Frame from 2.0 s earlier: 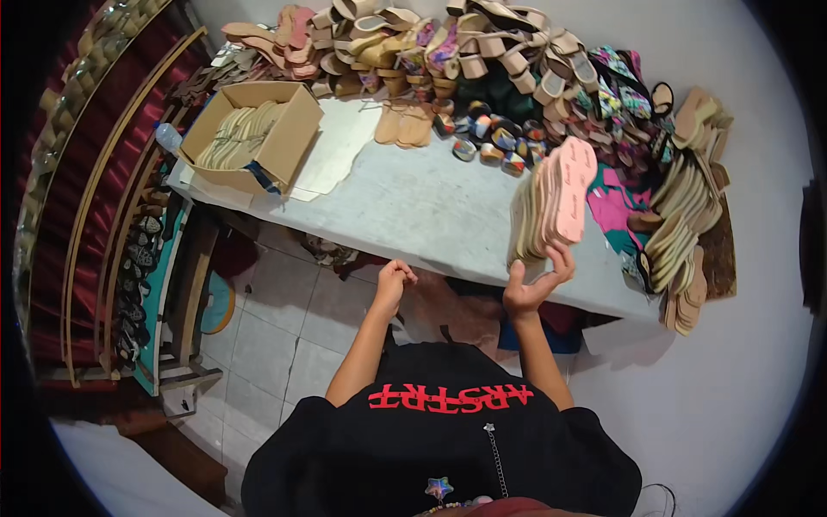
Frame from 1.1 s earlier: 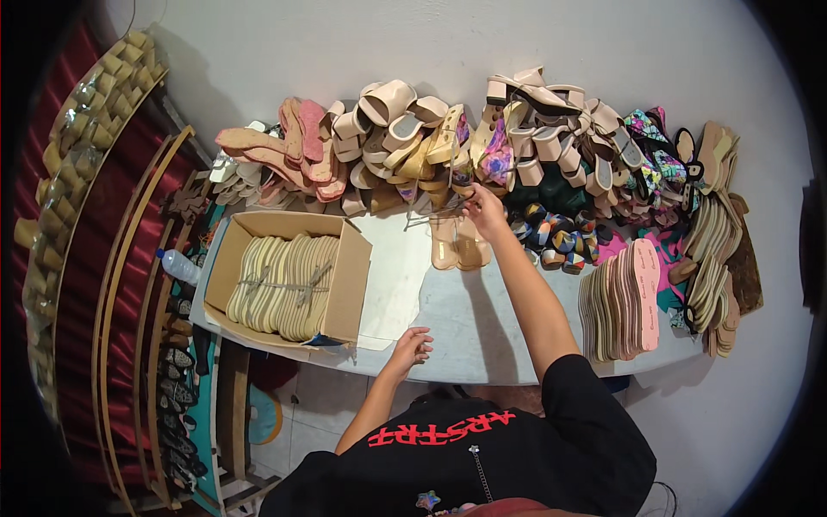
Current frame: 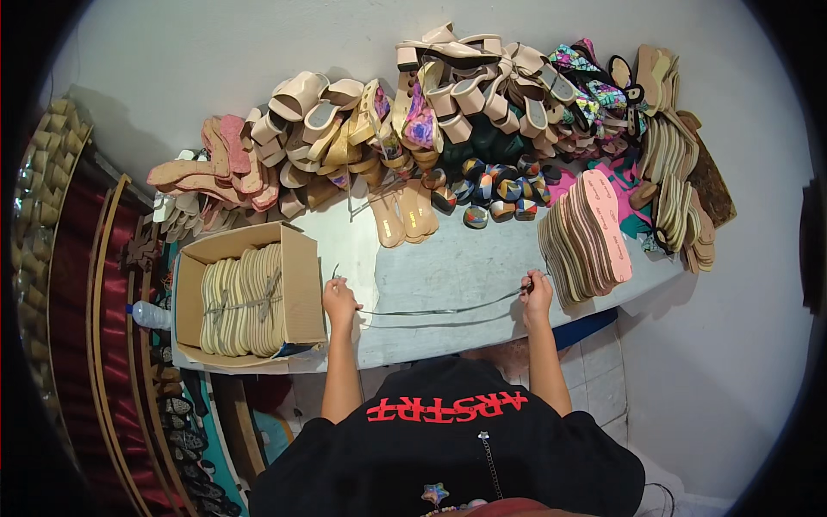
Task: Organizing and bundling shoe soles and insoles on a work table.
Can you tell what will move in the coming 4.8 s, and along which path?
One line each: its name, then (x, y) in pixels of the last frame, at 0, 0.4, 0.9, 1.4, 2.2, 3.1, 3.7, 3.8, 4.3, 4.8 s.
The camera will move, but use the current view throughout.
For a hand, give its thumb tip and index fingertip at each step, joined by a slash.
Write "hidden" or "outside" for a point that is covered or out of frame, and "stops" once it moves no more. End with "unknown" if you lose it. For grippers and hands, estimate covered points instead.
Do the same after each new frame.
dark tying string: (439, 311) (455, 312) (455, 312) (455, 312) (455, 312) (479, 295) (491, 288) (492, 286) (499, 290) (507, 284)
grey ribbon strip: hidden hidden (403, 102) (330, 36) (348, 21) hidden hidden hidden hidden hidden
left hand: (337, 279)/(342, 281) (371, 253)/(347, 241) (416, 118)/(406, 116) outside outside (471, 305)/(465, 294) (451, 299)/(439, 304) (437, 295)/(428, 299) (385, 294)/(384, 297) (378, 291)/(374, 298)
right hand: (535, 273)/(529, 274) (514, 293)/(528, 297) (501, 298)/(528, 284) (516, 228)/(533, 211) (503, 180)/(513, 165) (495, 293)/(493, 278) (519, 278)/(517, 284) (529, 277)/(527, 284) (581, 283)/(577, 287) (614, 256)/(615, 257)

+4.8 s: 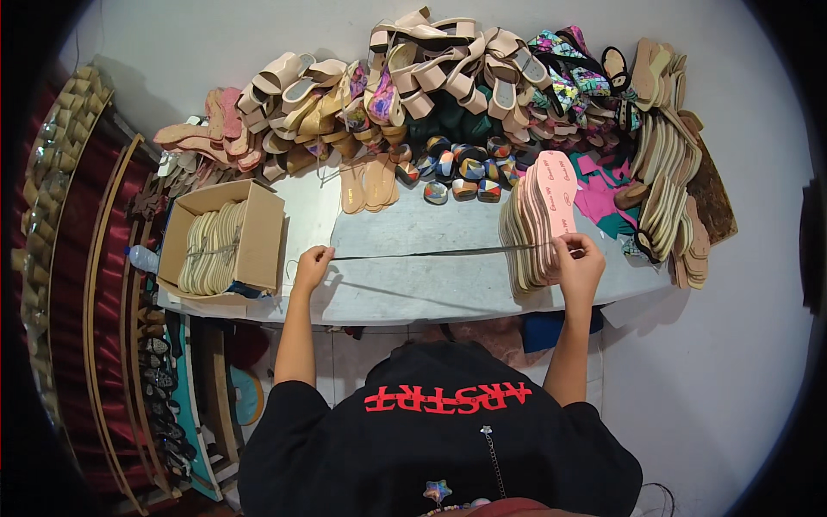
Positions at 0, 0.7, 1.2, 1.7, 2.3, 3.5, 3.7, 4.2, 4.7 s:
stack of pink and beige insoles: (539, 218) (539, 218) (539, 218) (539, 218) (539, 218) (523, 218) (513, 218) (508, 217) (494, 218)
dark tying string: (437, 253) (423, 243) (429, 244) (417, 247) (428, 250) (346, 278) stops
left hand: (332, 251)/(330, 258) (368, 259)/(367, 245) (410, 278)/(413, 256) (357, 278)/(355, 271) (353, 272)/(349, 265) (532, 222)/(495, 183) (519, 221)/(486, 184) (516, 220)/(491, 183) (508, 219)/(463, 187)
right hand: (560, 240)/(563, 243) (507, 250)/(510, 246) (480, 291)/(495, 278) (479, 273)/(483, 270) (486, 279)/(488, 271) (541, 219)/(512, 231) (536, 219)/(510, 234) (528, 213)/(505, 228) (517, 215)/(506, 231)

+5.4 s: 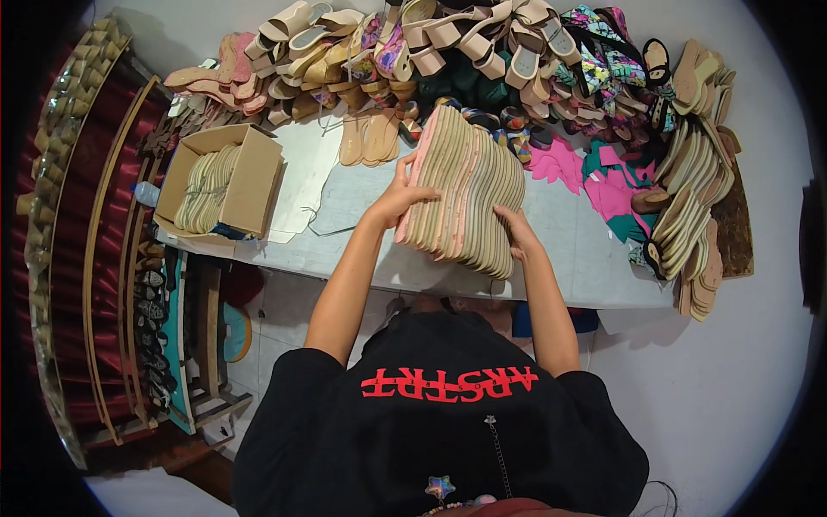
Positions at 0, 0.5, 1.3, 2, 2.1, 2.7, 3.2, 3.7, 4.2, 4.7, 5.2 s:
stack of pink and beige insoles: (461, 193) (418, 210) stops
dark tying string: (341, 230) (341, 230) (341, 230) (341, 230) (341, 230) (366, 219) (363, 210) (396, 203) (436, 209) stops
left hand: (439, 195)/(420, 156) (381, 219)/(374, 189) (390, 221)/(384, 192) (391, 223)/(380, 202) (388, 220)/(376, 201) (359, 219)/(362, 227) (357, 198)/(359, 203) (390, 196)/(394, 196) (427, 207)/(427, 204) (431, 210)/(432, 207) (430, 211)/(433, 207)
right hand: (496, 207)/(497, 204) (453, 226)/(475, 220) (461, 222)/(483, 217) (466, 218)/(487, 221) (479, 215)/(485, 220) (504, 256)/(509, 255) (498, 225)/(493, 223) (468, 223)/(471, 219) (448, 217)/(450, 212) (451, 211)/(453, 207) (438, 215)/(441, 206)

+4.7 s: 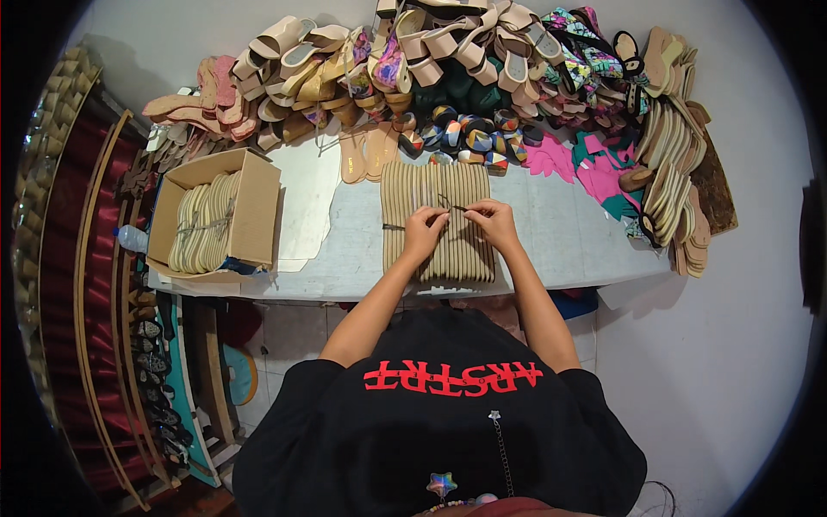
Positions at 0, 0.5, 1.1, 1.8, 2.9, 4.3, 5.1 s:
dark tying string: (455, 208) (450, 213) (446, 213) (445, 215) (450, 216) (443, 225) (444, 222)
left hand: (446, 217)/(445, 214) (444, 218)/(446, 214) (445, 214)/(446, 219) (445, 214)/(447, 215) (438, 232)/(438, 227) (439, 224)/(436, 221) (434, 221)/(435, 218)
right hand: (466, 215)/(467, 211) (452, 221)/(452, 212) (449, 222)/(448, 214) (454, 224)/(450, 216) (457, 206)/(460, 198) (454, 225)/(453, 219) (450, 221)/(454, 217)

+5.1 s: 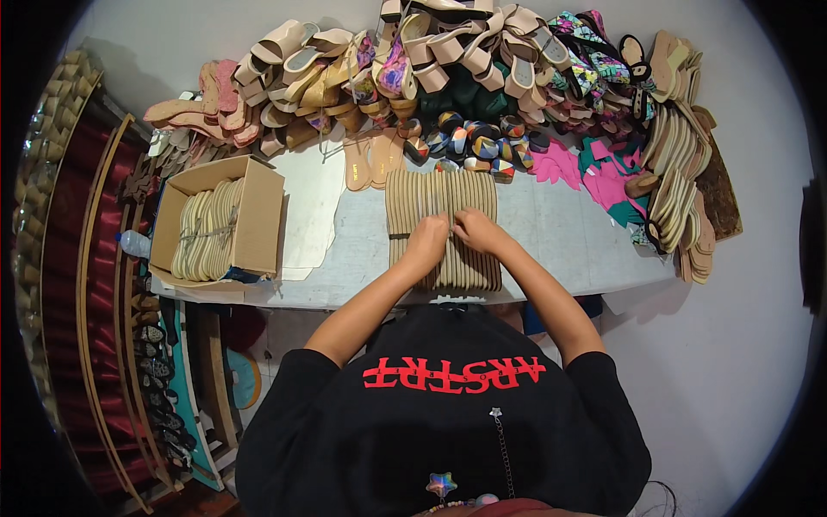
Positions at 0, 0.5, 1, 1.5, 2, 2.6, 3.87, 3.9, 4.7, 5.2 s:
left hand: (440, 230)/(441, 227) (443, 228)/(439, 225) (453, 235)/(447, 231) (447, 240)/(439, 239) (447, 233)/(442, 234) (444, 248)/(442, 247) (447, 234)/(442, 239) (449, 234)/(442, 240) (447, 240)/(441, 250) (444, 234)/(439, 244)
right hand: (456, 229)/(460, 225) (449, 230)/(452, 227) (455, 227)/(461, 227) (457, 232)/(463, 235) (465, 229)/(470, 233) (465, 243)/(468, 244) (452, 230)/(464, 236) (451, 230)/(464, 236) (458, 229)/(467, 235) (460, 227)/(472, 234)

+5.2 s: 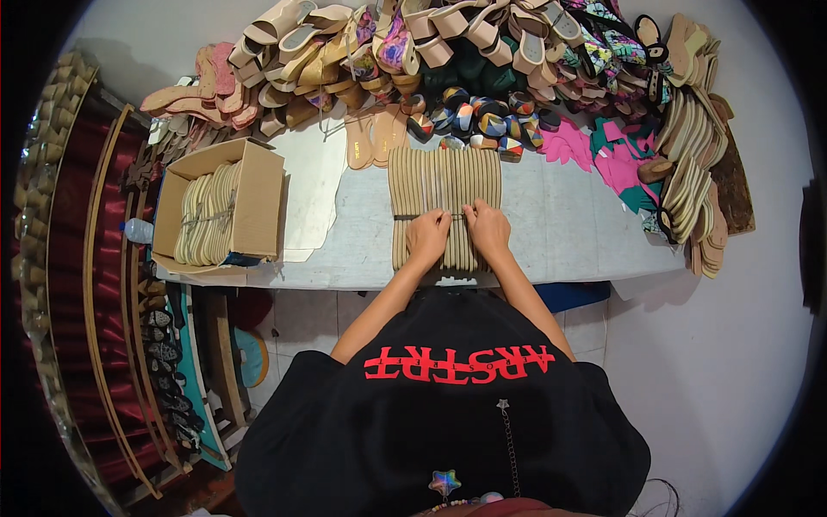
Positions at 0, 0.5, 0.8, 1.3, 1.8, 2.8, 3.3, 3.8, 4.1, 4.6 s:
left hand: (449, 215)/(443, 225) (454, 201)/(450, 207) (456, 203)/(450, 208) (452, 219)/(450, 218) (459, 221)/(456, 220) (459, 208)/(458, 206) stops
right hand: (465, 208)/(477, 215) (472, 202)/(476, 212) (471, 208)/(475, 211) (470, 224)/(472, 224) (469, 217)/(472, 219) (465, 205)/(464, 205) stops

